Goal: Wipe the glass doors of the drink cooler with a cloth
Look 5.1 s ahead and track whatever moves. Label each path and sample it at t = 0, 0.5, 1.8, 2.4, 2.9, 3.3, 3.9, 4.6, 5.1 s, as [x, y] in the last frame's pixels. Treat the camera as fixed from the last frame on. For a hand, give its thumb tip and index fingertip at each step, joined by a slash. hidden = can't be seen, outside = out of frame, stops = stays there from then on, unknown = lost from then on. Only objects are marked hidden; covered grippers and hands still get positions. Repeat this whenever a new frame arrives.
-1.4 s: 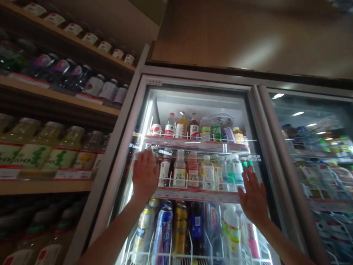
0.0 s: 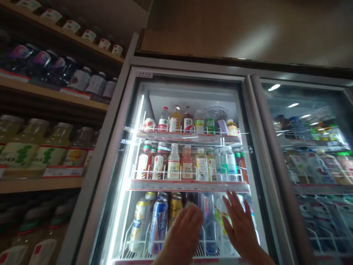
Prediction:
small crumpled beige cloth: hidden hidden hidden [141, 205] [122, 146] hidden hidden hidden hidden
left hand: [195, 232]/[201, 215] [226, 228]/[234, 211] [161, 207]/[168, 191] [141, 222]/[152, 207] [141, 166]/[139, 150] unknown
right hand: [224, 214]/[223, 197] [254, 231]/[252, 211] [244, 252]/[240, 226] [205, 226]/[199, 207] [220, 198]/[217, 183] [235, 188]/[235, 172] [249, 168]/[250, 152] [242, 160]/[245, 146] [220, 146]/[222, 134]

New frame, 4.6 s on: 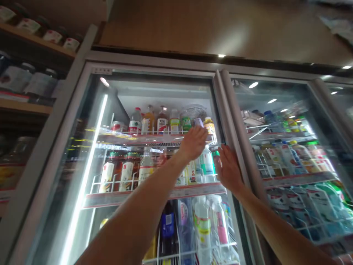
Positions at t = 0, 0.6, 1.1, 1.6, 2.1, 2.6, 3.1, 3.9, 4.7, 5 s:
small crumpled beige cloth: hidden hidden [104, 127] [121, 139] [138, 149] [155, 160] [86, 189] hidden hidden hidden
left hand: [200, 136]/[202, 127] [159, 135]/[161, 125] [113, 142]/[113, 129] [156, 152]/[159, 139] [210, 212]/[217, 197] [161, 198]/[169, 181] [89, 224]/[103, 205] outside/[137, 255] [199, 244]/[209, 227] [224, 230]/[231, 212]
right hand: [216, 161]/[217, 146] [191, 148]/[193, 134] [189, 150]/[193, 137] [204, 164]/[206, 149] [232, 189]/[231, 171] [211, 212]/[206, 191] [170, 231]/[163, 209] outside/[192, 245] outside/[229, 240] outside/[252, 242]

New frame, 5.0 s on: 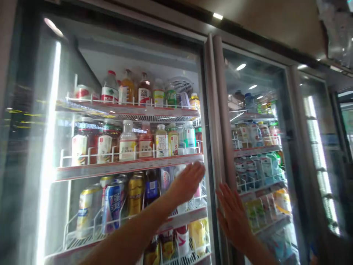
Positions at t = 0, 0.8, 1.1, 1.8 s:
left hand: [198, 186]/[205, 173] [149, 207]/[159, 191] [100, 218]/[115, 201] [75, 208]/[93, 195]
right hand: [219, 207]/[217, 190] [198, 216]/[196, 198] [169, 221]/[164, 202] [152, 215]/[146, 196]

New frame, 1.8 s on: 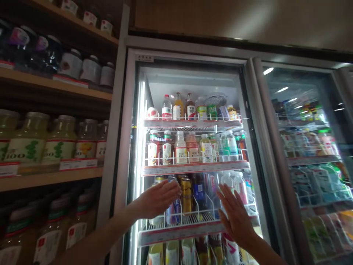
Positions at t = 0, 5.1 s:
left hand: [166, 193]/[177, 185] outside/[159, 255]
right hand: [222, 206]/[218, 189] outside/[201, 243]

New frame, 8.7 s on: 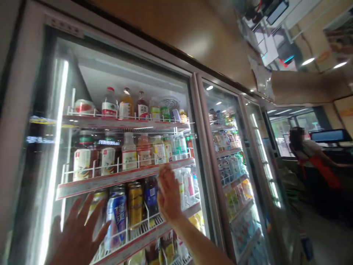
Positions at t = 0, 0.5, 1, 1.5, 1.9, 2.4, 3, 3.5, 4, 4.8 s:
small crumpled beige cloth: [165, 171] [153, 177] [125, 154] [67, 155] [102, 148] [137, 144] [194, 133] [162, 145] [188, 146] [187, 165]
left hand: [104, 222]/[104, 200] [101, 223]/[101, 200] [55, 244]/[45, 218] outside [50, 199]/[36, 174] [95, 161]/[83, 143] [128, 156]/[115, 140] [124, 159]/[114, 141] [111, 188]/[109, 168] [113, 210]/[107, 193]
right hand: [165, 191]/[163, 175] [161, 188]/[153, 175] [123, 180]/[113, 164] [65, 198]/[46, 181] [94, 181]/[84, 163] [148, 154]/[144, 142] [183, 144]/[185, 134] [172, 153]/[169, 142] [177, 161]/[178, 149] [181, 184]/[181, 171]

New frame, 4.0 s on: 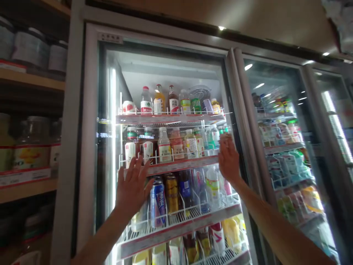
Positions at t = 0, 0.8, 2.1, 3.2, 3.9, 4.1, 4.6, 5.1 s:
small crumpled beige cloth: [226, 140] [225, 162] outside [154, 244] [235, 239] [244, 190] [246, 177] [210, 187]
left hand: [152, 178]/[150, 160] [155, 197]/[150, 182] outside outside outside/[198, 252] [207, 264]/[204, 237] [188, 240]/[188, 219] [179, 220]/[178, 203]
right hand: [213, 157]/[213, 143] [218, 181]/[218, 167] outside outside/[153, 259] [245, 249]/[232, 233] [251, 219]/[246, 204] [241, 202]/[242, 187] [219, 197]/[214, 182]

